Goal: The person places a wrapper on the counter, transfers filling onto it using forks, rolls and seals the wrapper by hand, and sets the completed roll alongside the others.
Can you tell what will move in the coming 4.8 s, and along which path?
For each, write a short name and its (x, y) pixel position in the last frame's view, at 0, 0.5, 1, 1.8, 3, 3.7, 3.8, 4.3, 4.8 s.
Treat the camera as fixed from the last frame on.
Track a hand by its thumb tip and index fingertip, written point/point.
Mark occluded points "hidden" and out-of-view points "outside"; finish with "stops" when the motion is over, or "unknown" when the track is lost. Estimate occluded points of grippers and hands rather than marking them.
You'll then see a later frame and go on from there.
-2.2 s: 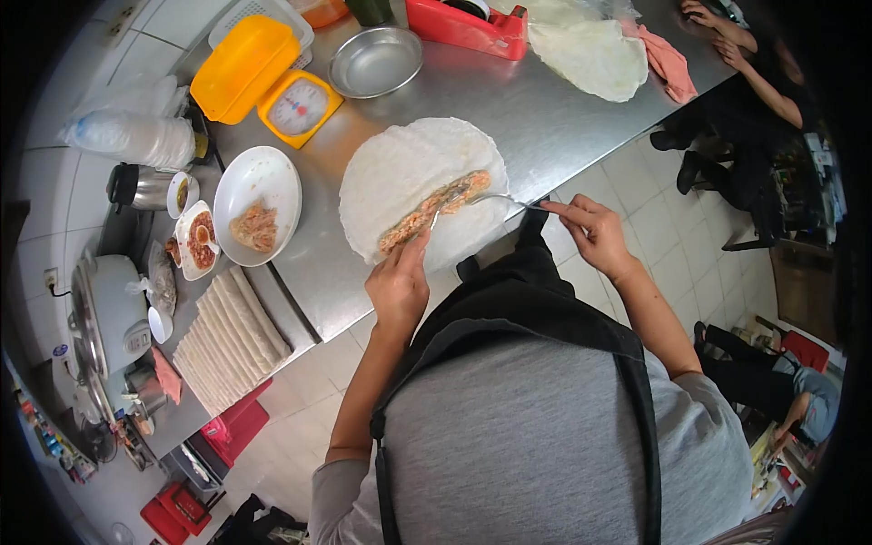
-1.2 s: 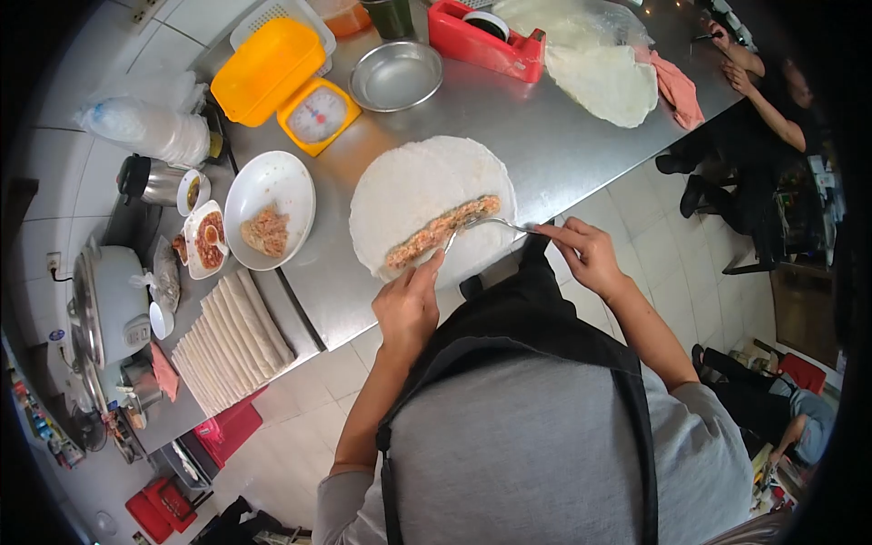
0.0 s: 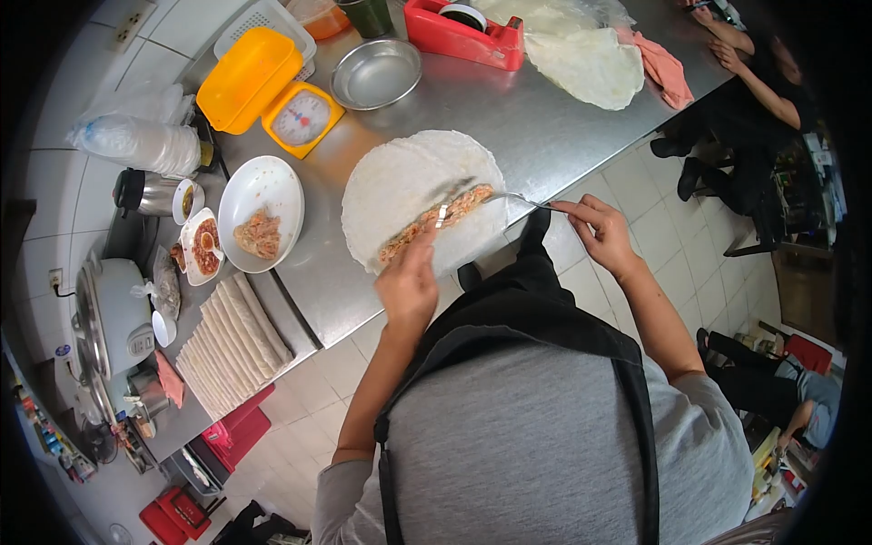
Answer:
metal spoon: (440, 218) (428, 235) (445, 216) (419, 243) (388, 260) (380, 260) (388, 270) (377, 285) (375, 282)
metal fork: (526, 202) (495, 218) (519, 205) (487, 217) (456, 244) (469, 243) (445, 246) (459, 242) (441, 250)
left hand: (426, 251)/(431, 229) (414, 269)/(418, 247) (432, 254)/(438, 232) (402, 276)/(407, 254) (377, 297)/(380, 275) (377, 297)/(378, 277) (379, 302)/(381, 282) (370, 319)/(371, 300) (366, 317)/(367, 298)
right hand: (570, 220)/(551, 205) (548, 228)/(526, 214) (567, 221)/(548, 207) (535, 230)/(515, 216) (510, 250)/(485, 239) (518, 244)/(492, 233) (503, 249)/(472, 239) (506, 246)/(481, 235) (490, 251)/(463, 243)

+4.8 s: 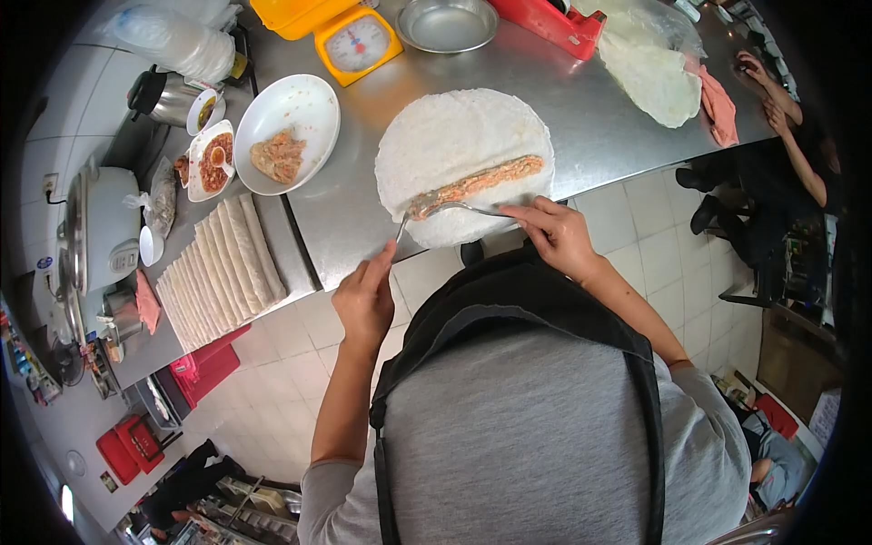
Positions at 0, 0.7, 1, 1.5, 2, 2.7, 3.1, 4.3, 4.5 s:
metal spoon: (402, 228) (407, 232) (411, 233) (462, 206) (497, 194) (503, 185) (485, 177) (403, 228) (296, 201)
metal fork: (478, 210) (468, 213) (477, 213) (535, 190) (563, 190) (575, 186) (588, 187) (514, 202) (442, 165)
left hand: (383, 264)/(390, 242) (384, 266)/(392, 245) (389, 267)/(397, 245) (442, 235)/(454, 214) (472, 223)/(486, 203) (483, 215)/(494, 192) (470, 213)/(480, 189) (383, 260)/(386, 239) (306, 237)/(298, 218)
right hand: (527, 224)/(504, 208) (522, 227)/(497, 211) (526, 226)/(504, 210) (578, 212)/(562, 195) (600, 215)/(589, 198) (606, 213)/(596, 195) (613, 214)/(603, 195) (556, 218)/(536, 200) (477, 180)/(452, 160)

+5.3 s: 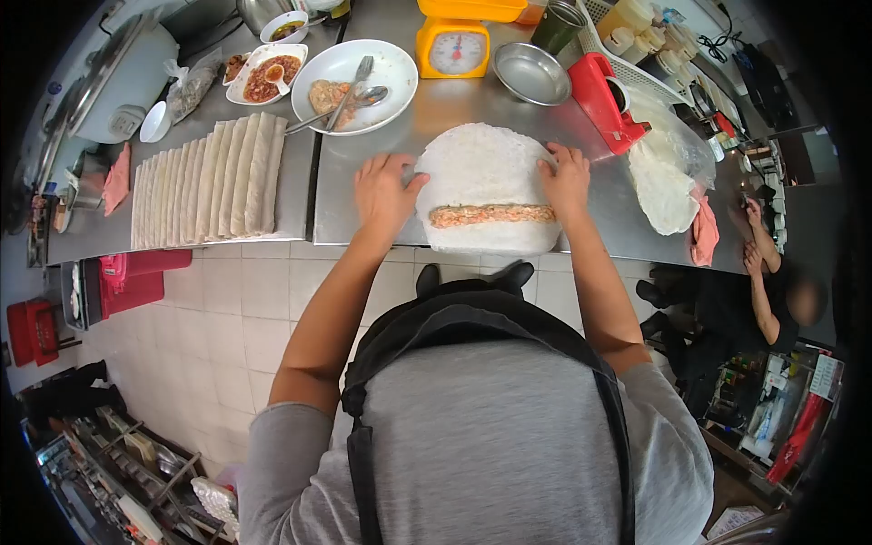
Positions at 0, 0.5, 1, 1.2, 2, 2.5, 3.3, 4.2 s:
white spring roll wrapper with filling: (485, 189) (482, 180) (483, 177) (482, 176) (482, 168) stops
left hand: (415, 174)/(407, 164) (405, 146)/(407, 136) (437, 236)/(444, 218) (424, 211)/(430, 204) (428, 182)/(429, 175) (431, 158)/(426, 147) (433, 191)/(449, 164) (445, 193)/(463, 149)
right hand: (545, 160)/(552, 147) (554, 163)/(562, 146) (503, 236)/(504, 225) (512, 230)/(507, 221) (540, 194)/(538, 188) (537, 173)/(538, 169) (532, 215)/(533, 186) (521, 207)/(519, 175)

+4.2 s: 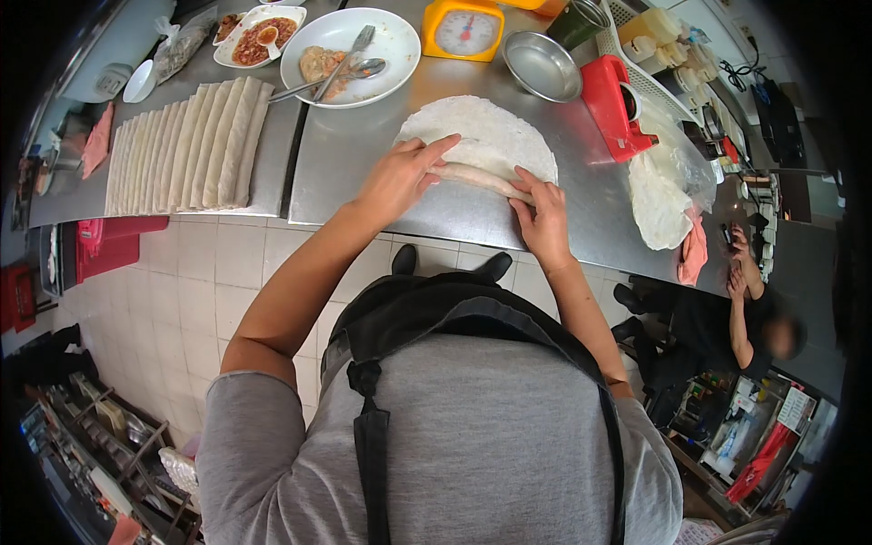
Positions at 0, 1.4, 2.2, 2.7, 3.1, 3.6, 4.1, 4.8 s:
left hand: (434, 181)/(460, 137) (476, 193)/(497, 154) (498, 200)/(523, 166) (505, 207)/(531, 177) (448, 190)/(473, 151) (426, 185)/(453, 147) (449, 173)/(481, 138) (451, 179)/(480, 128)
right hand: (512, 204)/(516, 170) (517, 156)/(506, 133) (519, 159)/(502, 135) (519, 157)/(505, 133) (490, 206)/(487, 161) (518, 212)/(517, 182) (494, 190)/(487, 165) (488, 196)/(481, 170)

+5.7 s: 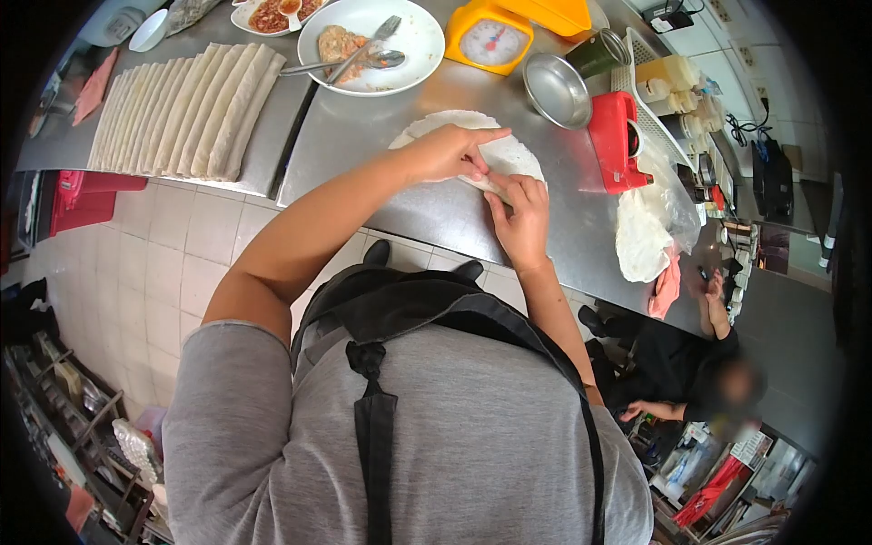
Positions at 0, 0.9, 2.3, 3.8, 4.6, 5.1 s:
white spring roll wrapper with filling: (471, 163) (480, 157) (490, 195) stops
left hand: (476, 178)/(513, 133) (451, 155)/(480, 106) (480, 167)/(496, 153) (446, 187)/(481, 183) (458, 168)/(501, 165) (465, 156)/(503, 153)
right hand: (494, 192)/(493, 174) (501, 176)/(501, 163) (487, 231)/(498, 198) (493, 226)/(497, 196) unknown

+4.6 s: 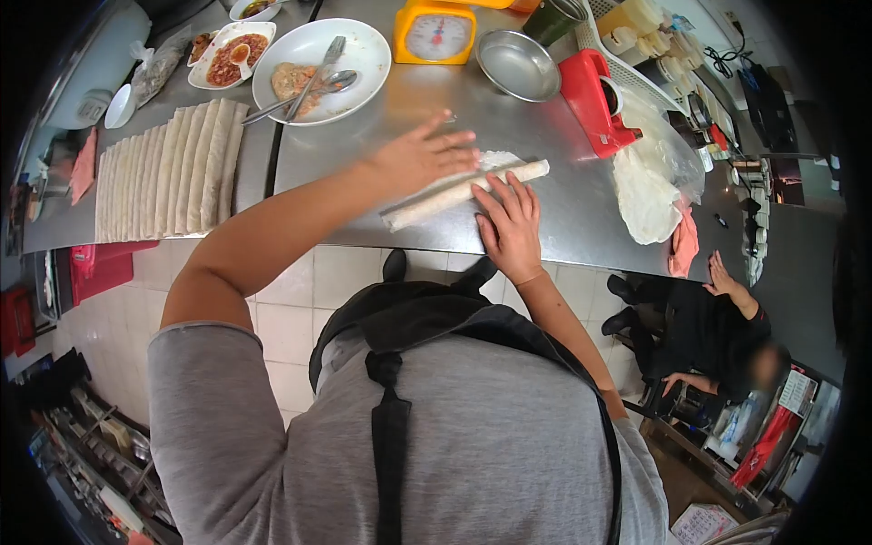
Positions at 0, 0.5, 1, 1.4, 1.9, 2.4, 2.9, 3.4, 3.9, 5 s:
white spring roll wrapper with filling: (465, 191) (465, 191) (453, 183) (441, 161) (501, 144) (513, 176) (558, 175) (604, 174) (646, 174) (642, 185)
left hand: (434, 169)/(476, 156) (439, 155)/(476, 143) (419, 214)/(431, 190) (416, 189)/(411, 150) (416, 171)/(406, 106) (530, 200)/(542, 173) (582, 185)/(602, 170) (656, 173)/(702, 159) (672, 191)/(720, 164) (655, 218)/(676, 195)

